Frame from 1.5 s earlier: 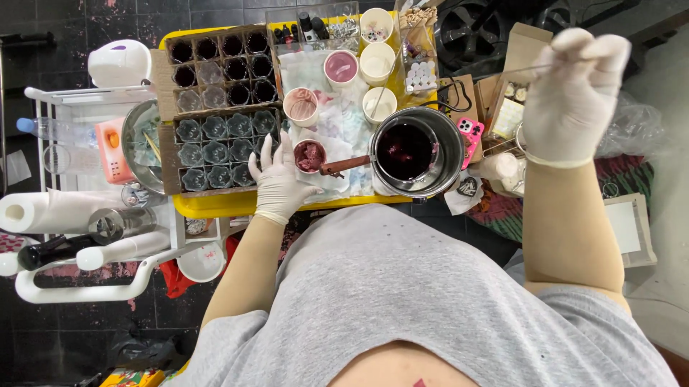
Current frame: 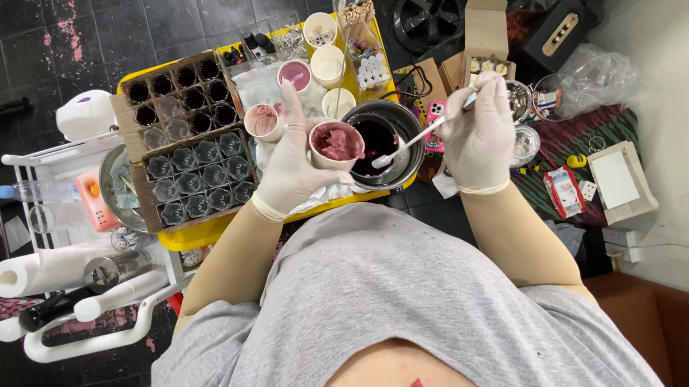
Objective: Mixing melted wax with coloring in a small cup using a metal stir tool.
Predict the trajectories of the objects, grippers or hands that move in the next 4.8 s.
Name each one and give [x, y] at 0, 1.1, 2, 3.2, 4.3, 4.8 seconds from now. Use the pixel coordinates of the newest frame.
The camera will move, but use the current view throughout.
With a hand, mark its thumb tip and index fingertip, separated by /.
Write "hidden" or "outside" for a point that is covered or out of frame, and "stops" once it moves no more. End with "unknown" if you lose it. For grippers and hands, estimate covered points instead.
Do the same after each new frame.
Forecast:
white paper cup of dark pink wax: [335, 145] [342, 148] [346, 151] stops
long metal stirring spoon: [427, 130] [419, 120] [369, 156] [382, 157] [380, 153] [378, 173]
left hand: [353, 186]/[279, 80] [354, 183]/[312, 87] [363, 172]/[312, 86] [357, 182]/[324, 80] [355, 184]/[337, 96] [352, 187]/[349, 95]
right hand: [494, 83]/[477, 90] [477, 88]/[463, 95] [398, 166]/[394, 174] [410, 166]/[409, 174] [402, 158]/[405, 166] [412, 191]/[404, 184]

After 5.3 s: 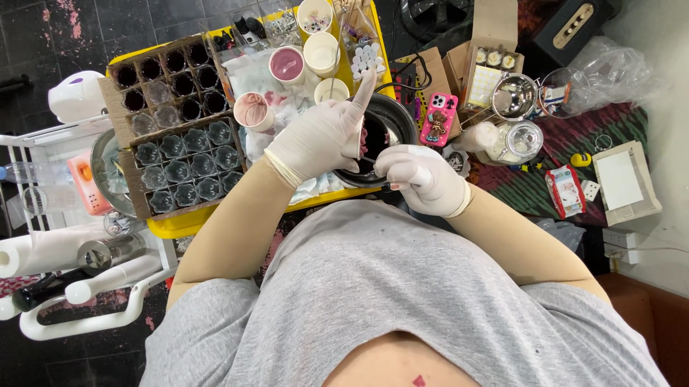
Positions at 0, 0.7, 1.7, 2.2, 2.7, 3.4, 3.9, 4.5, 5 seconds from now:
white paper cup of dark pink wax: [353, 139] [349, 142] [335, 131] [332, 128] [332, 124] [330, 128] [327, 122] [321, 119] [330, 119]
long metal stirring spoon: [381, 163] [393, 144] [407, 124] [417, 123] [379, 144] [371, 145] [366, 145] [361, 121] [365, 121]
left hand: [356, 162]/[365, 65] [348, 176]/[367, 73] [350, 170]/[333, 59] [353, 162]/[323, 60] [300, 83]/[332, 97] [316, 84]/[336, 108] [305, 78]/[328, 98] [301, 74]/[322, 94] [316, 71]/[335, 95]
right hand: [386, 179]/[392, 180] [420, 142]/[416, 142] [446, 103]/[426, 107] [471, 110]/[451, 108] [435, 165]/[413, 164] [392, 196]/[393, 181] [382, 190]/[387, 177] [380, 168]/[386, 157] [384, 167]/[384, 153]

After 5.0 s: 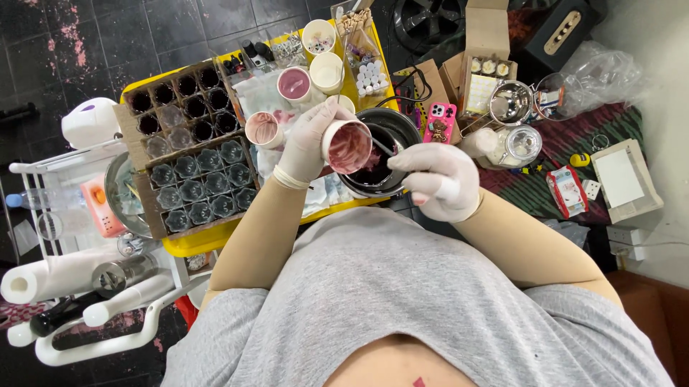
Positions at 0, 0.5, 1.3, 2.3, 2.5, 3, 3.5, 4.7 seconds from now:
white paper cup of dark pink wax: [347, 145] [345, 150] [339, 155] [341, 152] [342, 152] [350, 151] [353, 151] [322, 136]
long metal stirring spoon: [388, 151] [365, 173] [367, 172] [354, 184] [371, 177] [388, 171] [391, 159] [392, 142]
left hand: [331, 100]/[351, 121] [332, 104]/[355, 129] [325, 108]/[347, 132] [318, 105]/[348, 126] [319, 106]/[346, 123] [329, 107]/[351, 122] [339, 114]/[357, 126] [293, 108]/[312, 114]
right hand: [409, 194]/[408, 180] [391, 229]/[395, 204] [392, 201]/[394, 196] [372, 227]/[373, 207] [389, 213]/[392, 201] [411, 200]/[408, 196] [417, 174]/[409, 172] [396, 154]/[388, 150]

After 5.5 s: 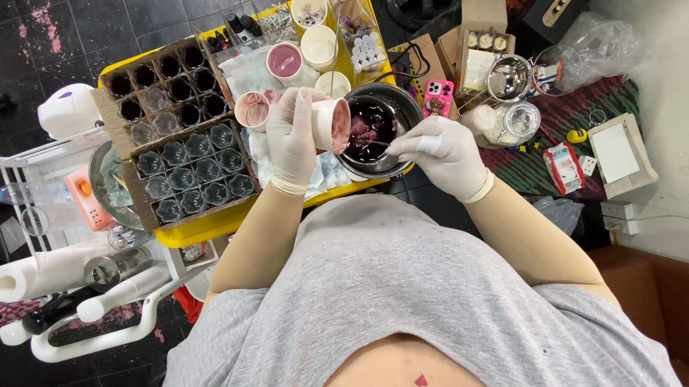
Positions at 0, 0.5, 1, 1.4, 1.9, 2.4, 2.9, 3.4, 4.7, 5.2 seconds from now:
long metal stirring spoon: [392, 144] [391, 149] [388, 152] [390, 148] [410, 123] [425, 120] [436, 114] [423, 109] [392, 125] [397, 115]
right hand: [399, 156]/[394, 149] [405, 161]/[391, 160] [405, 161]/[390, 159] [400, 163]/[393, 153] [448, 103]/[442, 101] [471, 96]/[463, 82] [487, 86]/[478, 75] [469, 85]/[457, 72] [404, 138]/[398, 134] [425, 104]/[415, 95]

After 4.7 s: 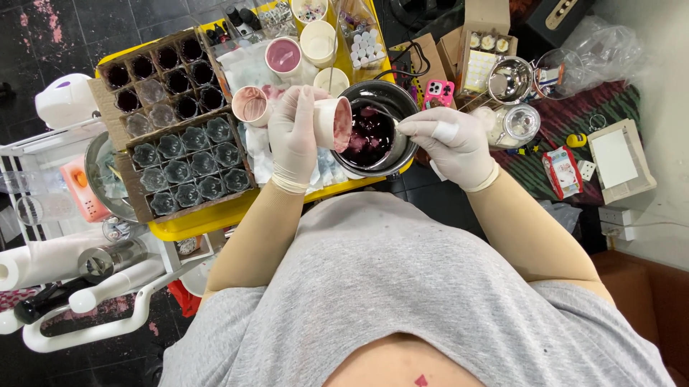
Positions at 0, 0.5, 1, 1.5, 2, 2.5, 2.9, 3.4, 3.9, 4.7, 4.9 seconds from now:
white paper cup of dark pink wax: [333, 124] [325, 120] [321, 119] [319, 120] [320, 113] [340, 128] [335, 131] [336, 133] [338, 126] [337, 133] [335, 137]
long metal stirring spoon: [397, 124] [403, 115] [399, 123] [397, 126] [412, 122] [377, 138] [380, 163] [384, 164] [368, 170] [382, 146] [362, 159]
left hand: [306, 92]/[322, 100] [300, 92]/[318, 100] [294, 91]/[311, 98] [291, 94]/[308, 98] [297, 90]/[313, 93] [322, 93]/[345, 108] [317, 98]/[343, 107] [315, 99]/[345, 107] [320, 93]/[340, 102] [329, 96]/[342, 104] [332, 99]/[345, 112]
right hand: [409, 137]/[403, 133] [431, 104]/[421, 94] [422, 125]/[415, 124] [408, 135]/[404, 133] [465, 132]/[454, 127] [409, 172]/[404, 164] [393, 192]/[388, 188] [399, 198]/[396, 192] [378, 209]/[375, 198] [410, 161]/[406, 172] [395, 196]/[392, 192]

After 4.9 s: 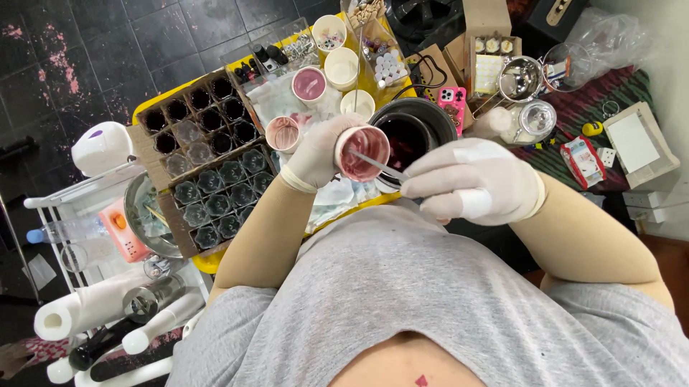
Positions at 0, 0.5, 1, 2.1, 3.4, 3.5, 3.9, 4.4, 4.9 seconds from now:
white paper cup of dark pink wax: [362, 153] [356, 155] [356, 152] [354, 152] [337, 123] [337, 126] [337, 133] [339, 137] [344, 138]
long metal stirring spoon: [396, 174] [405, 186] [402, 185] [403, 175] [463, 137] [461, 142] [466, 142] stops
left hand: [357, 117]/[370, 128] [351, 120]/[363, 132] [352, 132]/[369, 131] [339, 119]/[362, 121] [311, 105]/[331, 98] [309, 104]/[332, 99] [308, 109]/[332, 106] [313, 113]/[339, 116] [316, 114]/[343, 114]
right hand: [431, 208]/[430, 204] [427, 208]/[428, 211] [419, 216]/[422, 213] [421, 213]/[422, 208] [528, 139]/[514, 139] [520, 141]/[509, 140] [517, 136]/[508, 129] [514, 135]/[505, 131] [526, 134]/[514, 129]

